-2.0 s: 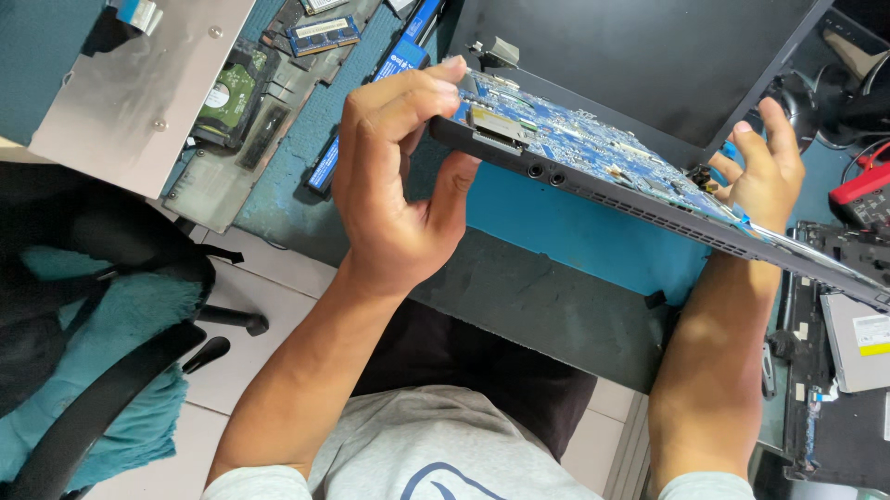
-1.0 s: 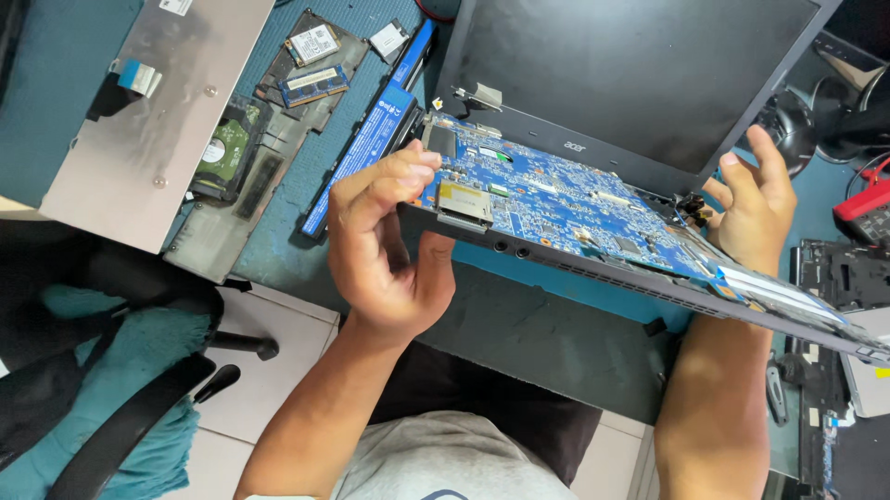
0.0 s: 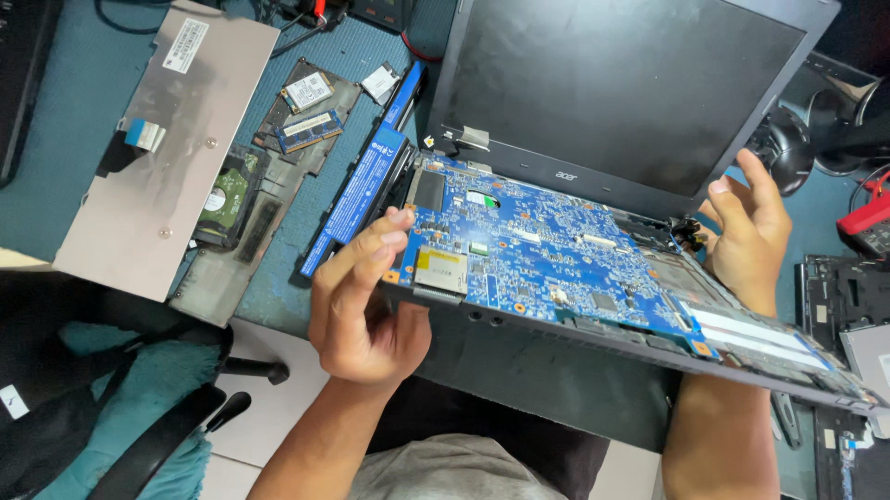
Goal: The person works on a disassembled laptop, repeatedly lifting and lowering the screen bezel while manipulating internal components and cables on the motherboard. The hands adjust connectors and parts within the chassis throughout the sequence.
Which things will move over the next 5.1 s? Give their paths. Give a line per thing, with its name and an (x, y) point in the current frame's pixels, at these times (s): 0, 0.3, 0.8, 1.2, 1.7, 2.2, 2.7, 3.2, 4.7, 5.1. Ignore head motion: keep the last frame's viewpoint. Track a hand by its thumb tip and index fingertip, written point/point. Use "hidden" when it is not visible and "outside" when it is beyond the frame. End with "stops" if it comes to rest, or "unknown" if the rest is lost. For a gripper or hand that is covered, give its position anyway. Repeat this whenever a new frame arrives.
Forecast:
open Acer laptop: (567, 192) (563, 186) (580, 174) (575, 180) (569, 184) (569, 184) (571, 183) (575, 185) (568, 182) (601, 193)
blue motherboard: (535, 256) (522, 263) (520, 263) (517, 272) (516, 281) (517, 282) (519, 283) (522, 289) (506, 288) (533, 300)
left hand: (409, 274)/(390, 250) (414, 303)/(382, 292) (417, 334)/(362, 334) (413, 351)/(366, 345) (404, 355)/(368, 354) (393, 352)/(371, 359) (393, 354)/(368, 359) (387, 362)/(371, 365) (346, 328)/(357, 326) (350, 317)/(337, 326)
right hand: (718, 183)/(742, 155) (721, 184)/(756, 152) (767, 163)/(810, 134) (747, 171)/(789, 153) (760, 171)/(780, 172) (758, 176)/(781, 167) (762, 180)/(795, 170) (761, 184)/(777, 196) (767, 180)/(771, 171) (768, 175)/(772, 163)

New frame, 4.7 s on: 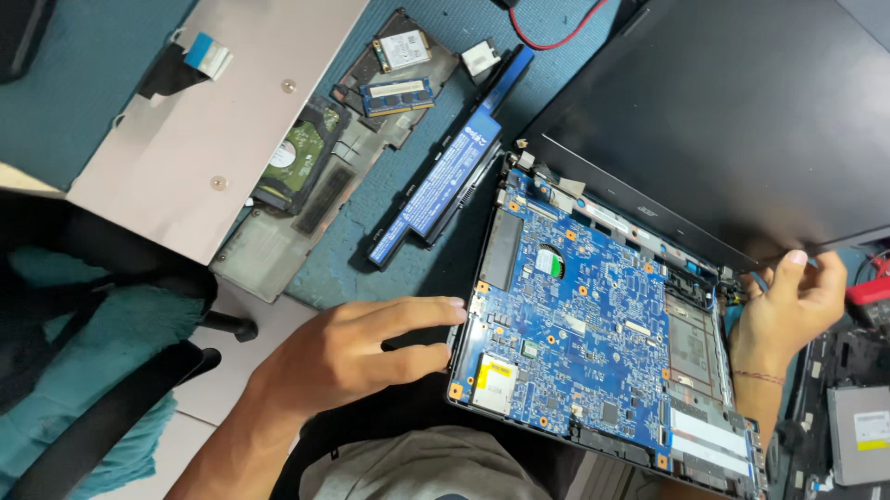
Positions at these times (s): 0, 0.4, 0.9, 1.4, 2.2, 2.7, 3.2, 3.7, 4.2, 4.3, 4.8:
open Acer laptop: (640, 231) (639, 232) (664, 234) (661, 231) (671, 229) (671, 230) (665, 227) (637, 227) stops
blue motherboard: (570, 326) (560, 326) (572, 325) (550, 326) (556, 314) (562, 317) stops
left hand: (429, 352)/(444, 354) (423, 335)/(423, 350) (444, 352)/(455, 335) (416, 354)/(409, 311) (436, 328)/(437, 295) (444, 328)/(454, 305) (444, 323)/(448, 308) (443, 323)/(452, 311) (435, 358)/(457, 320) (434, 352)/(457, 320) (403, 338)/(431, 311)
right hand: (798, 257)/(804, 249) (803, 254)/(809, 244) (811, 257)/(819, 250) (816, 259)/(823, 267) (828, 269)/(833, 288) (836, 279)/(833, 296) (840, 280)/(837, 295) (861, 284)/(856, 300) (861, 286)/(851, 290) (866, 284)/(855, 294) (863, 287)/(840, 294)

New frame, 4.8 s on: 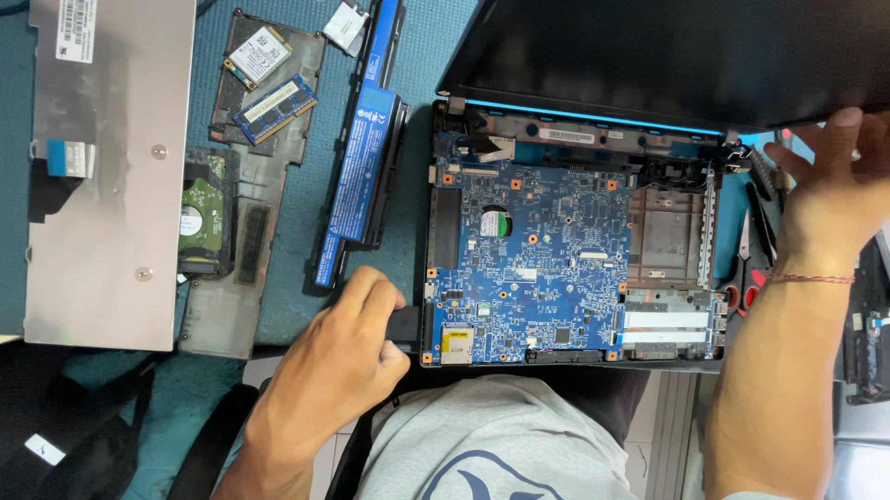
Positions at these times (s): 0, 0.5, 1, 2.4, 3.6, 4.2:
open Acer laptop: (595, 137) (593, 138) (593, 133) (596, 137) (600, 136) (614, 134)
small black plastic slot card: (400, 324) (410, 314) (420, 338) (395, 319) (734, 227) (770, 229)
left hand: (374, 349)/(394, 312) (415, 337)/(441, 310) (441, 358)/(454, 342) (394, 317)/(399, 318) (673, 240)/(677, 230) (730, 232)/(730, 220)
right hand: (853, 113)/(832, 127) (855, 110)/(858, 109) (853, 83)/(862, 112) (844, 81)/(862, 108) (836, 96)/(831, 104) (827, 91)/(829, 91)

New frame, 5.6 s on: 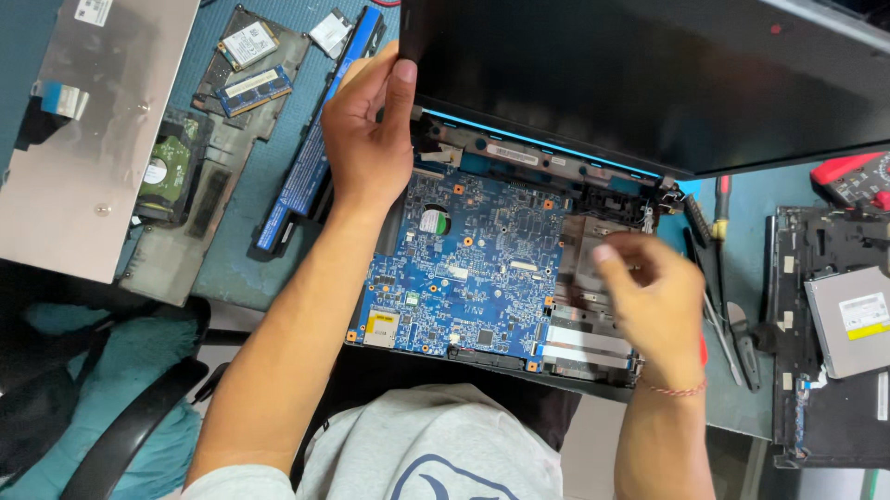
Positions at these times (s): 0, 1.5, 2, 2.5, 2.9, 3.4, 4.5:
blue motherboard: (462, 269) (473, 257) (487, 253) (499, 249) (501, 260) (488, 268) (513, 303)
right hand: (602, 250)/(601, 248) (573, 259)/(564, 259) (576, 242)/(572, 222) (589, 237)/(586, 220) (597, 241)/(591, 217) (580, 241)/(574, 223) (602, 260)/(584, 246)

